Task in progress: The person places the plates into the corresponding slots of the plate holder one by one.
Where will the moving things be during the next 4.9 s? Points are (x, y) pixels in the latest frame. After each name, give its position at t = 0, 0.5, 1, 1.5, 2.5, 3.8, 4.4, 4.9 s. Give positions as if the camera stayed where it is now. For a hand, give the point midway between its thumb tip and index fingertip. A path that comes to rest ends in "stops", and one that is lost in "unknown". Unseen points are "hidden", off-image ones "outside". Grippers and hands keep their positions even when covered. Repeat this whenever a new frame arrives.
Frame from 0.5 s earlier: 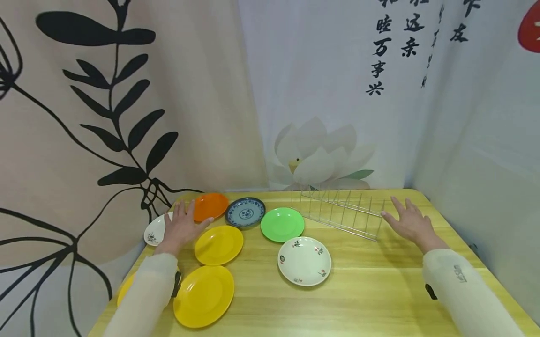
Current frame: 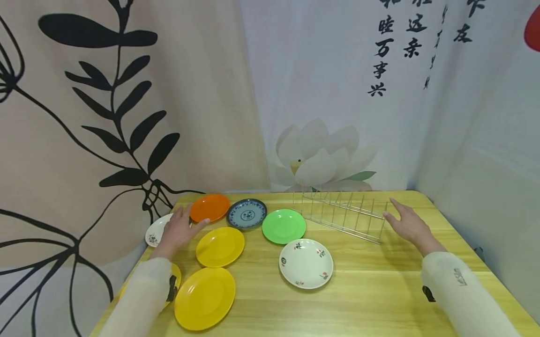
yellow plastic plate: (220, 247) (220, 247) (220, 247) (220, 247) (220, 248) (258, 202) (299, 192) (331, 189)
left hand: (195, 212) (194, 221) (193, 232) (196, 240) (196, 244) (234, 198) (279, 185) (313, 179)

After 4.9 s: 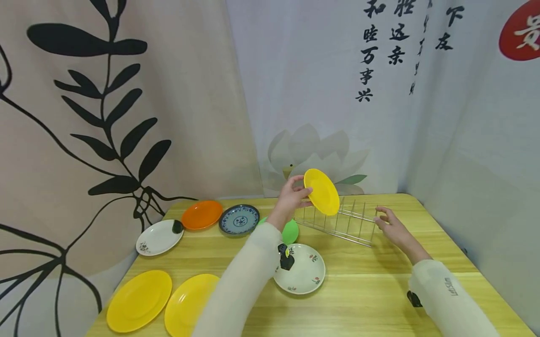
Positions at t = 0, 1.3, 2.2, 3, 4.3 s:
yellow plastic plate: (321, 192) (361, 197) (368, 216) stops
left hand: (304, 183) (350, 189) (343, 200) (297, 192) (212, 224)

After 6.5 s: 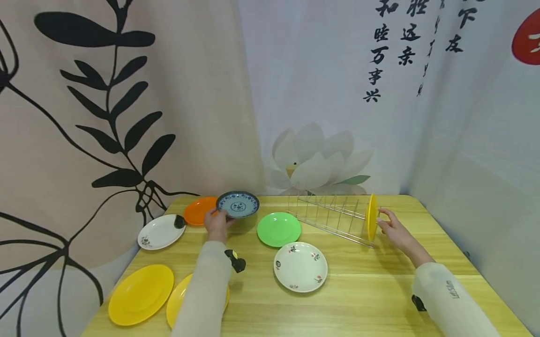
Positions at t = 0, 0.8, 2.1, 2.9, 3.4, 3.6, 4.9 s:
blue patterned plate: (238, 204) (255, 188) (321, 184) (349, 193) (356, 198) (357, 199) (360, 214)
left hand: (217, 210) (235, 188) (304, 179) (336, 186) (344, 191) (347, 192) (331, 198)

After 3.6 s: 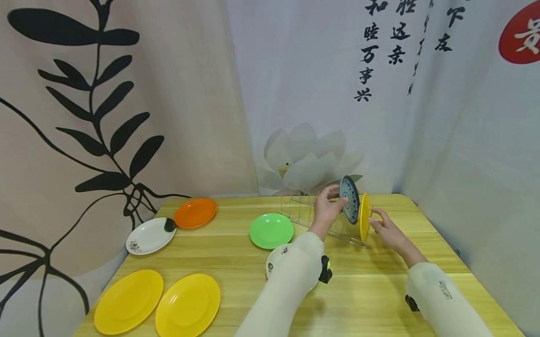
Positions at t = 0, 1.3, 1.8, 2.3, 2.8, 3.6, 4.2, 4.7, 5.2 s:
blue patterned plate: (349, 199) (353, 214) stops
yellow plastic plate: (188, 305) (188, 305) (188, 305) (188, 305) (188, 305) (188, 305) (188, 305) (162, 315) (178, 292)
left hand: (339, 192) (323, 199) (301, 191) (271, 197) (231, 224) (189, 262) (189, 269) (194, 269) (194, 255)

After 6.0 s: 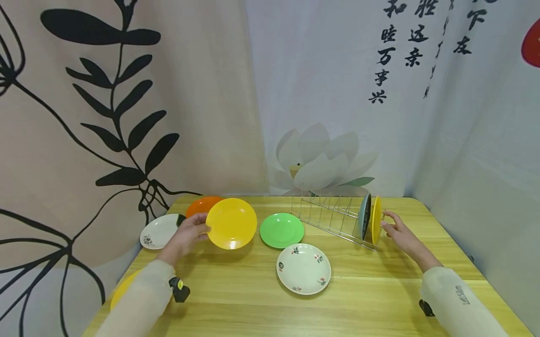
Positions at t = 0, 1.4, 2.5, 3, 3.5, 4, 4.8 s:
yellow plastic plate: (231, 224) (276, 196) (317, 188) (332, 188) (344, 189) (348, 195) (353, 212)
left hand: (206, 221) (255, 190) (298, 181) (314, 179) (329, 181) (336, 187) (339, 198)

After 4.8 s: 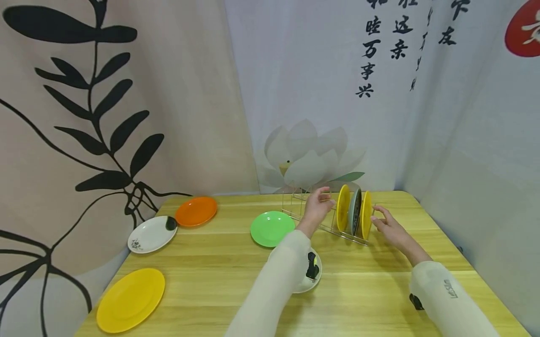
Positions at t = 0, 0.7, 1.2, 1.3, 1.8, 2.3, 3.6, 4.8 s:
left hand: (328, 194) (305, 191) (273, 187) (265, 187) (213, 192) (149, 210) (130, 245) unknown

